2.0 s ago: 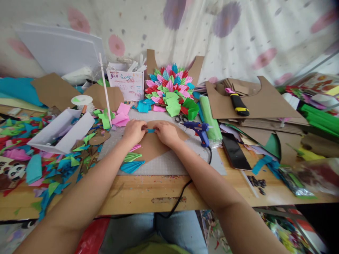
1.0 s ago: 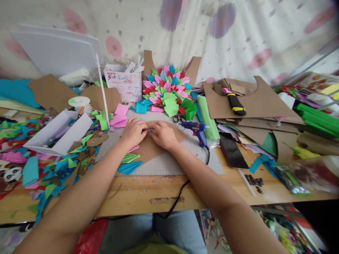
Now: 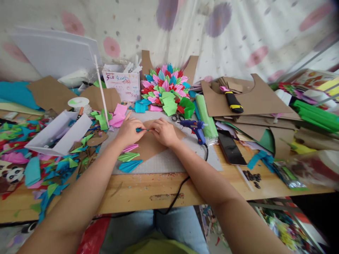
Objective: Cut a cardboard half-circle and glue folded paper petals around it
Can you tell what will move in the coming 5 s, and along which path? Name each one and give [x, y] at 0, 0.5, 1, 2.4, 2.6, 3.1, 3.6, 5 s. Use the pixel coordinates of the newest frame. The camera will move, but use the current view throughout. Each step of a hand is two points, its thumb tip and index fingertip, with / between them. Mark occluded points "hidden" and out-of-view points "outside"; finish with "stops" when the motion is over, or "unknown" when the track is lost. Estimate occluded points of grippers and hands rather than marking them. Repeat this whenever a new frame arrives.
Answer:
blue pleated paper petal: [140, 130] [150, 125] [142, 130] [141, 132] [141, 131] [139, 131] [141, 124] [139, 132]
left hand: [146, 130]/[145, 132] [131, 123]/[129, 126] [147, 130]/[147, 132] [141, 125]/[136, 122] [140, 126]/[134, 121] [142, 125]/[137, 121] [141, 124]/[136, 119] [138, 125]/[135, 121]
right hand: [151, 130]/[150, 130] [158, 126]/[158, 127] [150, 130]/[150, 130] [151, 131]/[151, 131] [151, 132]/[151, 131] [145, 138]/[146, 139] [149, 131]/[151, 131] [148, 134]/[148, 135]

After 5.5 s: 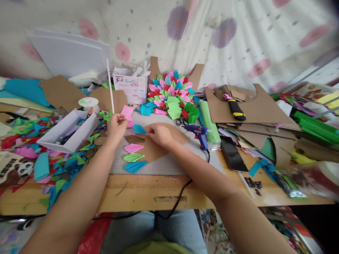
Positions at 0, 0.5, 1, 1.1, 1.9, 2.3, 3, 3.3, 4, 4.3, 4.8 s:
blue pleated paper petal: [139, 129] [138, 132] [138, 133] [139, 133] [137, 132] [137, 132] [138, 132] [137, 130] [133, 129] stops
blue hot glue gun: [198, 132] [198, 132] [198, 132] [198, 132] [198, 132] [198, 132] [198, 132] [198, 132] [200, 121] [202, 115] [159, 127]
left hand: [127, 120]/[125, 117] [129, 126]/[131, 123] [135, 130]/[137, 127] [135, 130]/[138, 128] [124, 122]/[128, 120] [135, 124]/[137, 123] [141, 133]/[143, 132] [141, 131]/[142, 131] [137, 128]/[137, 129] stops
right hand: [148, 134]/[150, 135] [147, 136]/[148, 135] [145, 136]/[147, 135] [145, 136]/[147, 135] [146, 135]/[146, 136] [146, 135]/[145, 135] [147, 133]/[144, 132] [152, 128]/[151, 128] unknown

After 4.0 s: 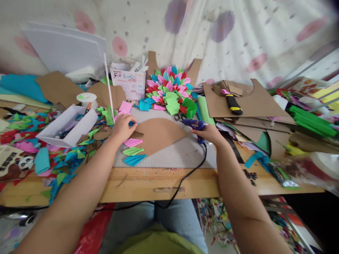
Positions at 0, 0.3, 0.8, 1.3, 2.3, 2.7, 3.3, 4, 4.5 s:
blue pleated paper petal: [131, 124] [131, 123] [130, 124] [131, 124] [131, 123] [131, 122] [132, 123] [137, 128] [134, 123]
blue hot glue gun: [198, 115] [199, 110] [157, 121] [156, 123] [156, 123] [173, 116] [196, 123] stops

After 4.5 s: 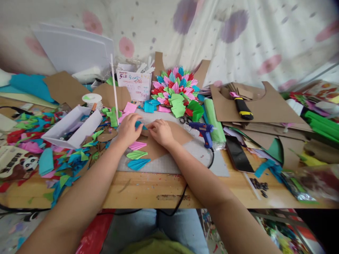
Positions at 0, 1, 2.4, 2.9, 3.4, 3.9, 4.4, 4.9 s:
left hand: [141, 125]/[142, 120] [135, 128]/[132, 119] [140, 129]/[142, 128] [140, 130]/[143, 128] [139, 129]/[142, 128] [127, 119]/[131, 118] [137, 127]/[142, 127] [138, 129]/[142, 128]

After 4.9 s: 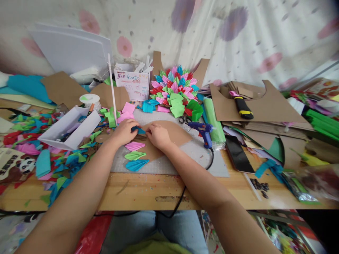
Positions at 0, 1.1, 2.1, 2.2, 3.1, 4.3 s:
pink paper piece: hidden hidden [128, 118] [127, 118] [150, 123] [165, 140]
cardboard half-circle with glued petals: [156, 147] [156, 147] [156, 147] [156, 147] [158, 139] [157, 144]
left hand: [137, 130]/[141, 128] [125, 121]/[130, 119] [120, 115]/[122, 114] [123, 118]/[124, 116] [144, 121]/[144, 121] [156, 143]/[158, 143]
right hand: [147, 132]/[147, 133] [148, 133]/[147, 132] [168, 123]/[166, 123] [168, 123]/[166, 123] [173, 126]/[171, 126] [173, 134]/[172, 134]

